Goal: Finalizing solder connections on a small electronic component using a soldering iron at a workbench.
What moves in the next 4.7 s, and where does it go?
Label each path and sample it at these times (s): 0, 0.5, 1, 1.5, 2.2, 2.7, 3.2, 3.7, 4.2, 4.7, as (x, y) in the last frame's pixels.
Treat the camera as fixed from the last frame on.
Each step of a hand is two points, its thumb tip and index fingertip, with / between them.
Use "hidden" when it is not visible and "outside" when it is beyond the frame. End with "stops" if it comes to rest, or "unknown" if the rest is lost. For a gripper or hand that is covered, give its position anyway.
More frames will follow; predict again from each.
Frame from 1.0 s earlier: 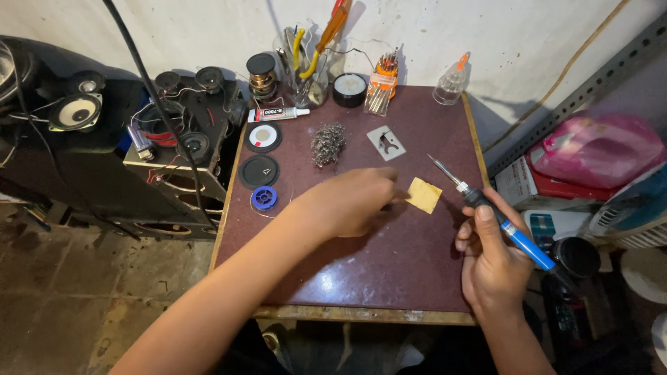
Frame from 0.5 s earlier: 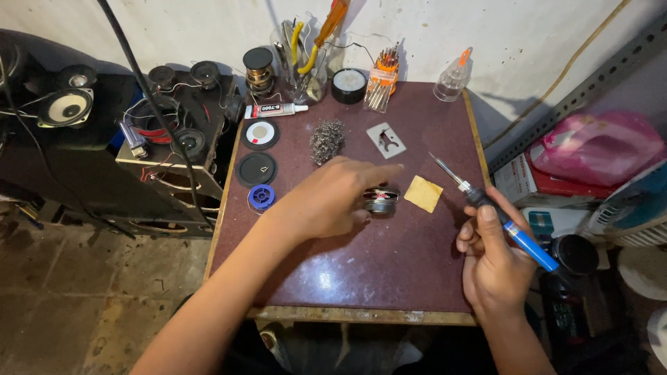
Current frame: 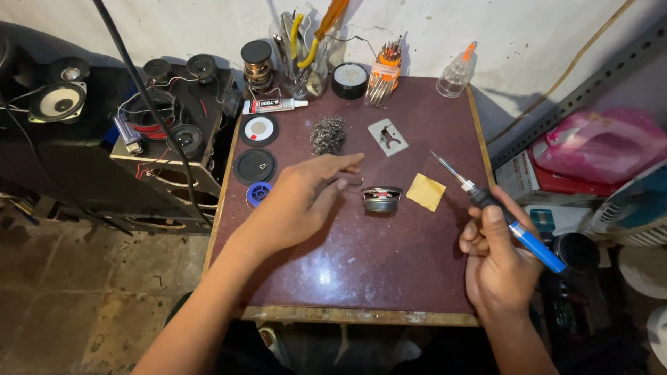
blue-handled soldering iron: (504, 218) (504, 219) (501, 219) (502, 218) (504, 219) (500, 210) (485, 200) (489, 200) stops
small round speaker driver: (380, 200) (380, 200) (380, 217) (376, 219) (381, 207) (378, 196) stops
left hand: (341, 187)/(364, 153) (364, 183)/(375, 179) (376, 200)/(386, 182) (371, 250)/(386, 210) (383, 235)/(387, 205) (374, 220)/(388, 187) (374, 215)/(392, 149) (368, 200)/(381, 143) (344, 206)/(352, 179) (355, 194)/(357, 191)
right hand: (491, 208)/(496, 186) (493, 208)/(495, 189) (489, 207)/(492, 189) (489, 209)/(493, 189) (491, 208)/(494, 189) (481, 199)/(490, 176) (455, 190)/(468, 164) (465, 191)/(477, 166) (469, 191)/(482, 167) (471, 191)/(481, 167)

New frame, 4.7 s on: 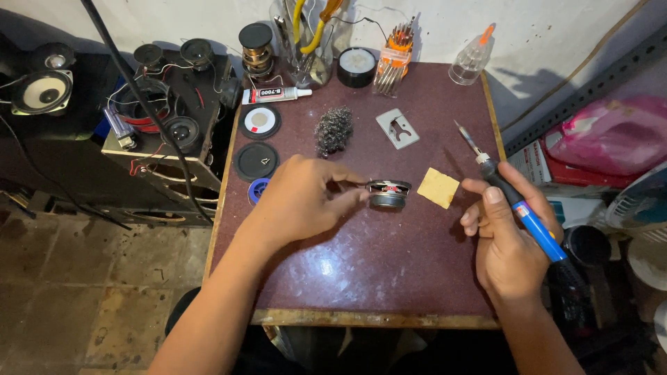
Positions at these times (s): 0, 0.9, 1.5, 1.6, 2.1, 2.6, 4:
blue-handled soldering iron: (515, 203) (485, 207) (449, 197) (447, 195) (445, 193) (442, 198) (437, 211)
left hand: (364, 194)/(366, 189) (364, 187)/(376, 184) (375, 193)/(385, 188) (375, 198)/(384, 194) (369, 194)/(378, 194) (379, 216)/(388, 210) (381, 203)/(372, 181)
right hand: (491, 190)/(502, 163) (443, 203)/(466, 168) (399, 215)/(428, 159) (399, 214)/(428, 158) (399, 212)/(425, 156) (398, 209)/(422, 163) (398, 206)/(415, 171)

